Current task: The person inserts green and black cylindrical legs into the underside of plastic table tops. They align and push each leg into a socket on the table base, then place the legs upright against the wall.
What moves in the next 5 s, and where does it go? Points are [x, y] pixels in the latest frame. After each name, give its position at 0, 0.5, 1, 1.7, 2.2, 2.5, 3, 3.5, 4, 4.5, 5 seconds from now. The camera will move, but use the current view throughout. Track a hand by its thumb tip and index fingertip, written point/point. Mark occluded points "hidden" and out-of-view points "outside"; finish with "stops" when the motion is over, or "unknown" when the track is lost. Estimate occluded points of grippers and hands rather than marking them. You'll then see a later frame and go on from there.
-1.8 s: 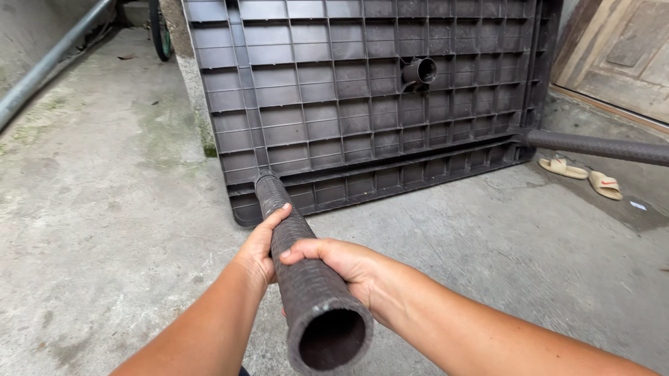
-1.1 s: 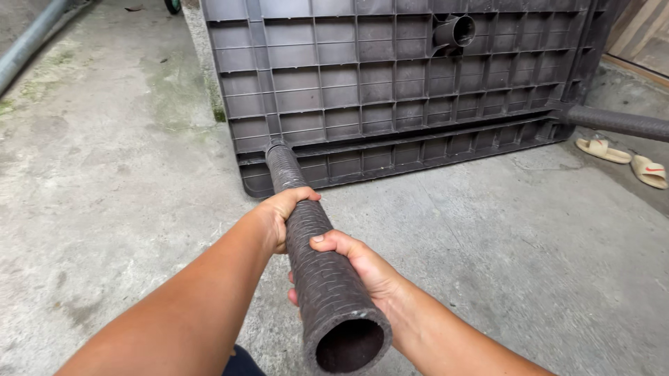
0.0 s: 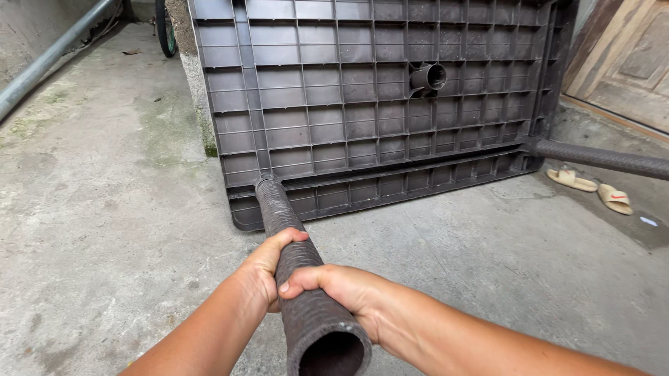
dark woven-texture table leg: [298, 261] [296, 260] [295, 258] [296, 257] [293, 256] [296, 258] [294, 257] [292, 261] [290, 261] [281, 221] [295, 229]
left hand: [306, 232]/[314, 254] [304, 232]/[310, 255] [291, 225]/[310, 243] [301, 228]/[307, 254] [288, 228]/[307, 246] [296, 230]/[312, 252] [297, 230]/[307, 255] [287, 225]/[302, 243] [293, 241]/[302, 262] [282, 241]/[290, 262] [294, 246]/[296, 260]
right hand: [289, 287]/[285, 299] [289, 278]/[285, 292] [282, 297]/[284, 305] [292, 279]/[287, 298] [278, 293]/[284, 311] [285, 294]/[284, 304] [286, 285]/[281, 302] [276, 300]/[277, 324] [284, 301]/[277, 317] [271, 315]/[276, 318] [282, 316]/[278, 325]

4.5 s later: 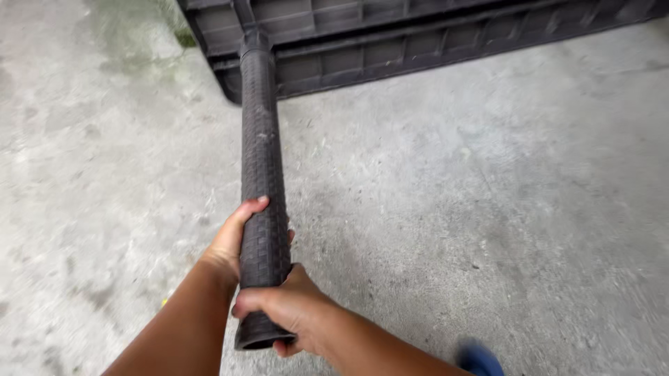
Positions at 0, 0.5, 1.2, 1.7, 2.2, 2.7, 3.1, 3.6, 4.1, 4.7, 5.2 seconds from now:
dark woven-texture table leg: [262, 186] [275, 205] [270, 237] [281, 260] [287, 257] [277, 253] [274, 238] [276, 249] [279, 238] [274, 234] [278, 240]
left hand: [266, 210]/[282, 226] [277, 223]/[284, 231] [292, 216]/[315, 228] [273, 221]/[306, 215] [282, 210]/[310, 208] [277, 212]/[308, 217] [282, 209]/[314, 212] [277, 216]/[312, 222] [282, 210]/[310, 211] [287, 205]/[313, 212] [306, 213]/[320, 220]
right hand: [239, 324]/[254, 309] [242, 344]/[249, 331] [264, 331]/[276, 335] [258, 335]/[273, 332] [234, 365]/[275, 342] [246, 356]/[267, 341] [250, 349]/[274, 337] [251, 317]/[281, 322] [261, 301]/[277, 296] [258, 289]/[272, 287] [272, 280]/[273, 300]

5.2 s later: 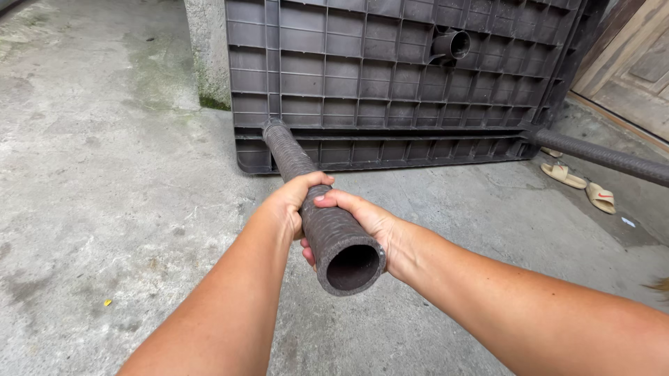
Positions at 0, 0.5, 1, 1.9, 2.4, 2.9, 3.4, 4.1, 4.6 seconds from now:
dark woven-texture table leg: [310, 190] [317, 185] [322, 192] [328, 187] [320, 184] stops
left hand: [331, 175]/[332, 194] [326, 173]/[338, 195] [334, 166]/[331, 195] [328, 162]/[348, 181] [303, 160]/[336, 181] [315, 165]/[333, 180] [311, 165]/[331, 181] [311, 166]/[334, 179] [315, 167]/[333, 184]
right hand: [318, 199]/[306, 230] [316, 207]/[320, 238] [345, 187]/[307, 220] [330, 185]/[331, 223] [299, 190]/[323, 211] [308, 225]/[313, 225] [307, 220]/[315, 222] [302, 216]/[312, 223] [309, 216]/[311, 229]

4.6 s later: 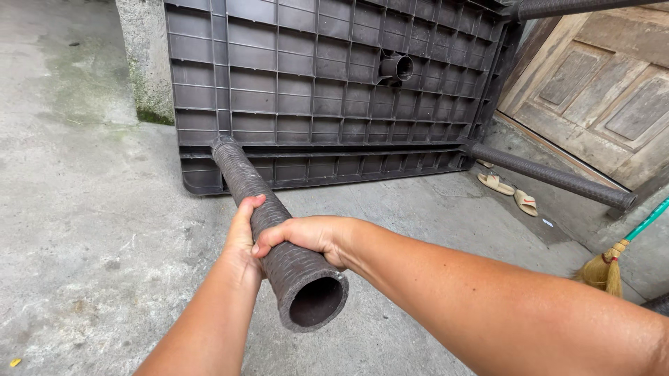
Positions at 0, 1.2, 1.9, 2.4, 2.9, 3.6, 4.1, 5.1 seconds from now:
dark woven-texture table leg: [264, 212] [241, 174] stops
dark woven-texture table leg: [659, 305] [659, 305] [659, 305] [659, 305] [659, 305] outside outside outside
left hand: [262, 195]/[282, 211] [342, 171]/[321, 180] outside/[646, 14] outside outside outside outside outside
right hand: [256, 251]/[260, 262] [339, 183]/[330, 199] outside outside outside outside outside outside

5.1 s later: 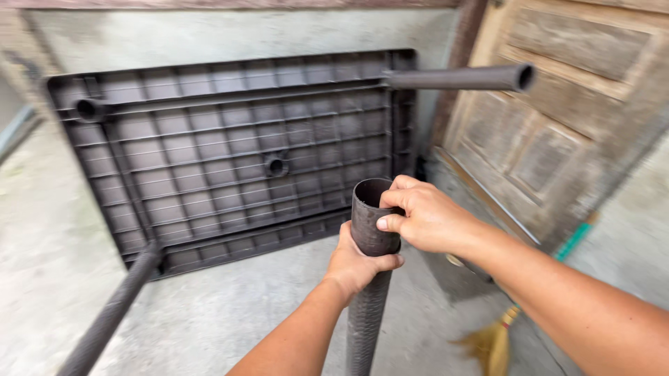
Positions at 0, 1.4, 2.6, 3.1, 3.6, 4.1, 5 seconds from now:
dark woven-texture table leg: [369, 287] [171, 188] [99, 190] [102, 180] [93, 173] [70, 139] [71, 134]
left hand: [403, 261]/[363, 222] [100, 143]/[121, 165] [47, 138]/[82, 155] [64, 134]/[92, 154] [54, 128]/[87, 148] [31, 103]/[66, 127] [44, 103]/[75, 122]
right hand: [382, 224]/[384, 216] [145, 208]/[166, 190] outside/[13, 196] outside/[19, 178] outside/[7, 169] outside outside

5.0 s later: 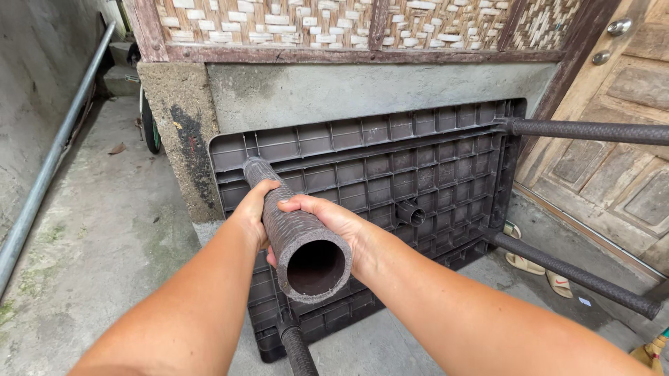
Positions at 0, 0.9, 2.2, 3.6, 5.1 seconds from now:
dark woven-texture table leg: [282, 212] [275, 210] [275, 215] [280, 211] [273, 223]
left hand: [278, 180]/[289, 197] [282, 182]/[290, 202] [277, 188]/[292, 208] [270, 193]/[290, 209] [274, 193]/[283, 212]
right hand: [280, 204]/[270, 227] [274, 209]/[265, 233] [274, 224]/[263, 244] [271, 228]/[274, 249] [257, 228]/[262, 248]

